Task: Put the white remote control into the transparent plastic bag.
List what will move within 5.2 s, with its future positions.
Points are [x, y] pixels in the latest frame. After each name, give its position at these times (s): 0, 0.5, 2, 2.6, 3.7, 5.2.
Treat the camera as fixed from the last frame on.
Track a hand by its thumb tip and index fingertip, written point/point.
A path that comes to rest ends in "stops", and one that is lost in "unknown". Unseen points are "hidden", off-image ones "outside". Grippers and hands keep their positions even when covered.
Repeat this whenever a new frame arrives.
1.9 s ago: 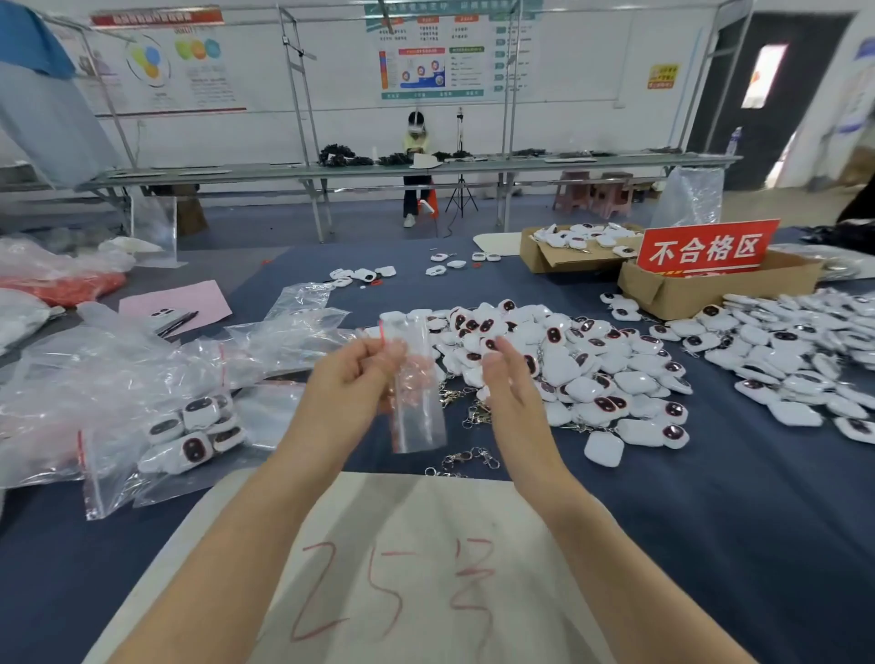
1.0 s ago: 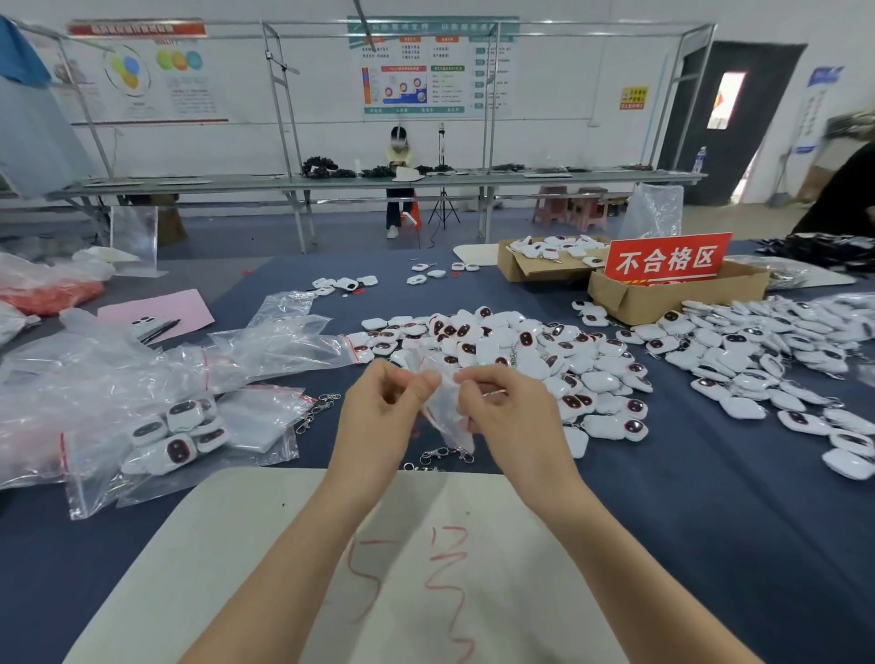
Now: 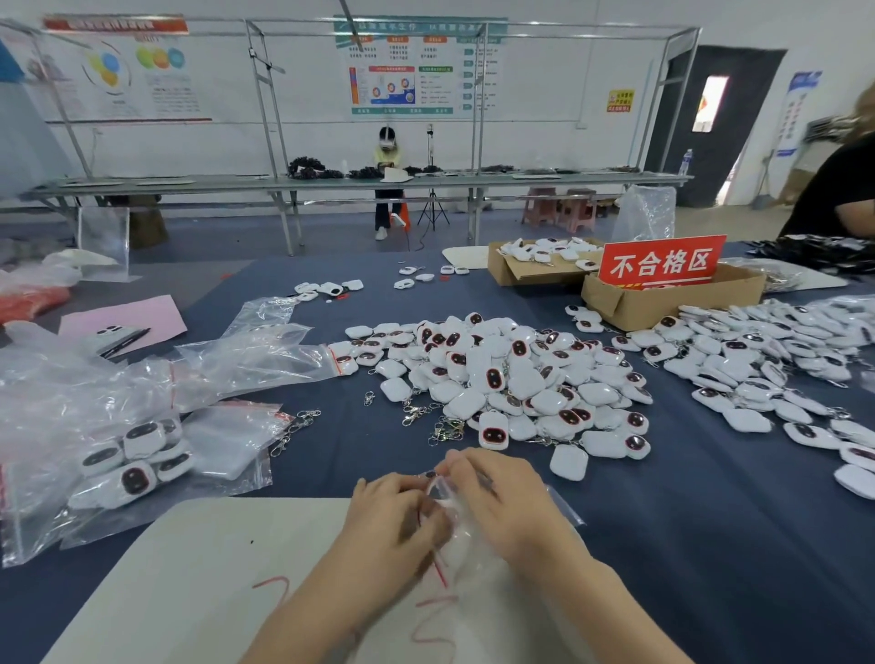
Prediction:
transparent zip bag with red seal: [492, 537] [471, 520] stops
left hand: [449, 511]/[439, 535] [416, 422]/[413, 404] [428, 396]/[437, 398] [431, 399]/[444, 396] [427, 396]/[441, 383] [430, 393]/[440, 377]
right hand: [451, 450]/[446, 484] [474, 369]/[458, 368] [446, 399]/[437, 389] [446, 400]/[442, 395] [449, 394]/[445, 383] [438, 400]/[436, 391]

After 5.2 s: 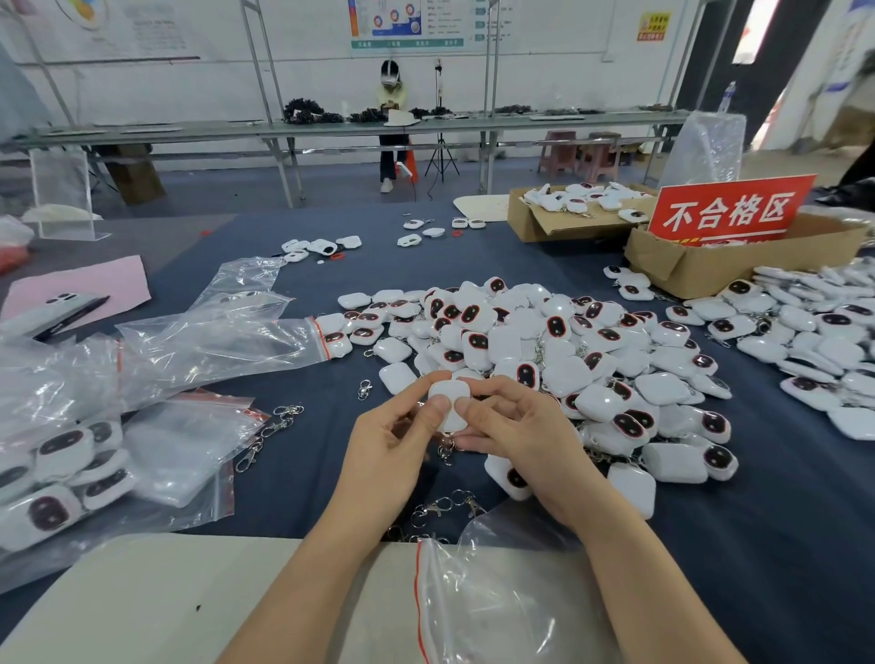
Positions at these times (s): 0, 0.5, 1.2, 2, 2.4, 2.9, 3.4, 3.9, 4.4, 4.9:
white keychain remote control: [448, 404] [447, 400] [446, 407] [449, 392] [454, 399] [449, 393] [452, 398] [455, 409] [455, 390] [429, 391]
left hand: [444, 395]/[456, 372] [440, 396]/[449, 375] [442, 391]/[452, 378] [449, 397]/[449, 363] [444, 393]/[453, 368] [464, 402]/[447, 355] [440, 394]/[444, 360] [444, 406]/[451, 392] [461, 402]/[451, 386] [411, 381]/[432, 383]
right hand: [454, 403]/[451, 393] [455, 398]/[448, 382] [453, 396]/[449, 392] [463, 397]/[456, 372] [468, 387]/[460, 379] [469, 393]/[439, 371] [473, 389]/[446, 363] [471, 400]/[449, 382] [465, 407]/[440, 379] [467, 408]/[443, 373]

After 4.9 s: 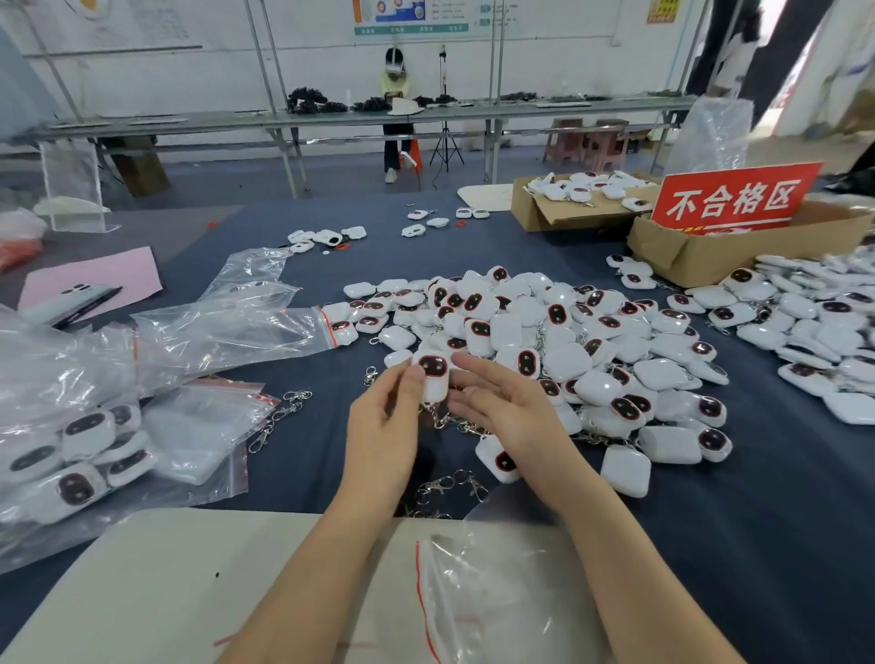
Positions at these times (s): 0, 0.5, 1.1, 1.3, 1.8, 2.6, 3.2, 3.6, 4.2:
transparent zip bag with red seal: [509, 589] [549, 661] [547, 659] [549, 653] [523, 635] [501, 608] stops
white keychain remote control: [432, 375] [371, 474] [483, 612] [495, 611] [494, 647] stops
white keychain remote control: [498, 459] [498, 459] hidden hidden hidden [445, 419] [443, 429] stops
left hand: [415, 366]/[435, 367] [368, 489]/[396, 461] [434, 560]/[472, 556] [457, 563]/[447, 566] [432, 539]/[454, 567] [441, 421]/[447, 404] [438, 423]/[443, 428] [443, 424]/[449, 428] [450, 435]/[454, 422]
right hand: [469, 392]/[446, 359] [425, 537]/[423, 517] [453, 460]/[456, 482] [449, 463]/[454, 486] [454, 461]/[452, 480] [460, 434]/[462, 368] [459, 425]/[444, 405] stops

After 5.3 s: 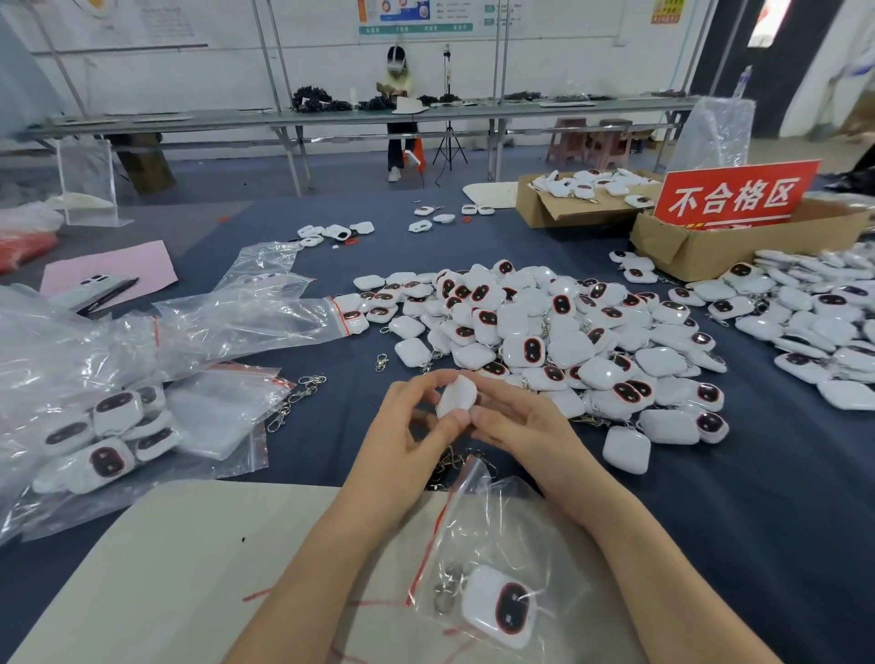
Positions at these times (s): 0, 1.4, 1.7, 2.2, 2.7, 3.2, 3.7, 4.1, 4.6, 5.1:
white keychain remote control: [457, 398] [459, 405] [456, 406] [451, 430] [455, 420] [463, 405] [453, 400] [457, 398] [459, 402] [400, 445]
left hand: [462, 408]/[463, 374] [458, 415]/[461, 384] [454, 409]/[460, 383] [445, 395]/[465, 398] [448, 393]/[455, 394] [464, 410]/[463, 375] [450, 401]/[449, 367] [445, 399]/[453, 375] [445, 393]/[456, 380] [380, 434]/[400, 417]
right hand: [469, 410]/[452, 374] [465, 401]/[459, 378] [462, 404]/[459, 388] [461, 405]/[469, 411] [459, 403]/[457, 398] [481, 386]/[470, 382] [460, 411]/[459, 376] [471, 396]/[466, 375] [476, 391]/[468, 378] [463, 405]/[449, 412]

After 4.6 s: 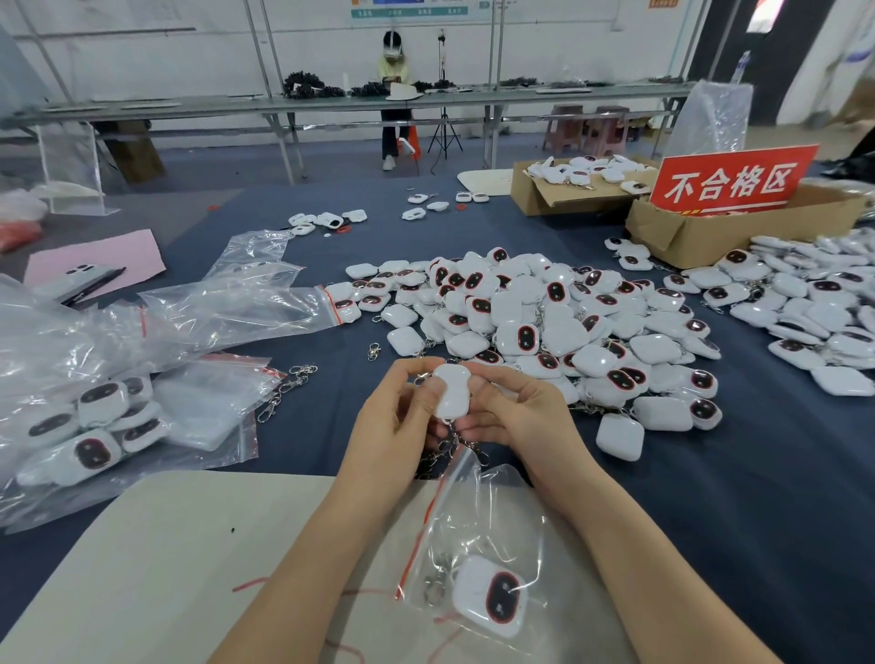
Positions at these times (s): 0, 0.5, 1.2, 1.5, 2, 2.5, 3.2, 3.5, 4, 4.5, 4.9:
transparent zip bag with red seal: [498, 556] [498, 556] [527, 561] [523, 551] [518, 552] [507, 551] stops
white keychain remote control: [451, 390] [392, 433] [403, 503] [399, 499] [471, 529] [497, 539] stops
white keychain remote control: hidden hidden [514, 392] [514, 392] [514, 392] [502, 383] [486, 372] [463, 393] [448, 391] stops
left hand: [437, 381]/[448, 368] [370, 423]/[391, 405] [381, 525]/[395, 525] [365, 524]/[389, 522] [431, 528]/[453, 510] [352, 458]/[387, 442] [414, 390]/[433, 386] [456, 386]/[468, 368] [437, 382]/[448, 376] [440, 383]/[450, 378] [452, 399]/[452, 372]
right hand: [469, 379]/[460, 366] [455, 393]/[441, 401] [446, 438]/[437, 462] [450, 430]/[439, 454] [444, 439]/[429, 469] [460, 398]/[446, 405] [502, 360]/[490, 362] [478, 373]/[454, 364] [457, 387]/[440, 375] [456, 379]/[442, 377] [457, 378]/[441, 375]

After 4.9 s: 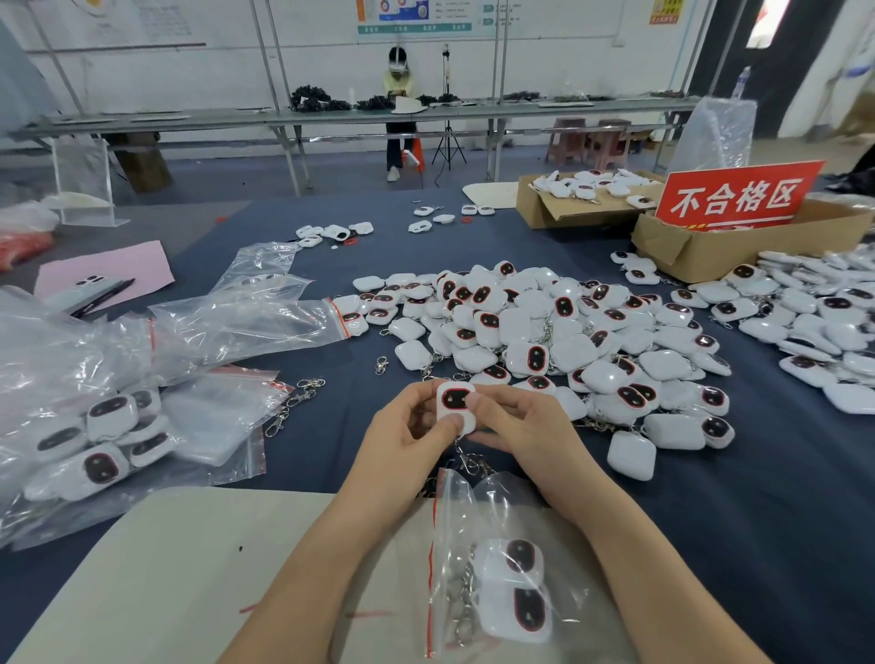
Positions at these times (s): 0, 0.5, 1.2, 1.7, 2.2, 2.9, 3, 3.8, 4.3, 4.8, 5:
white keychain remote control: [455, 407] [454, 407] [456, 407] [455, 402] [458, 414] [462, 397] [456, 394] [454, 404] [459, 401] [445, 398] [389, 409]
left hand: [462, 415]/[462, 388] [461, 415]/[460, 388] [465, 419]/[459, 369] [461, 414]/[462, 367] [451, 407]/[471, 389] [465, 413]/[463, 374] [458, 409]/[457, 367] [445, 390]/[455, 387] [470, 415]/[465, 367] [465, 406]/[446, 368] [402, 422]/[394, 372]
right hand: [467, 395]/[450, 391] [468, 397]/[453, 388] [471, 401]/[451, 371] [466, 407]/[449, 369] [465, 407]/[456, 397] [474, 388]/[460, 370] [466, 399]/[457, 361] [457, 403]/[449, 377] [459, 424]/[432, 380] [455, 407]/[435, 386] [463, 391]/[442, 374]

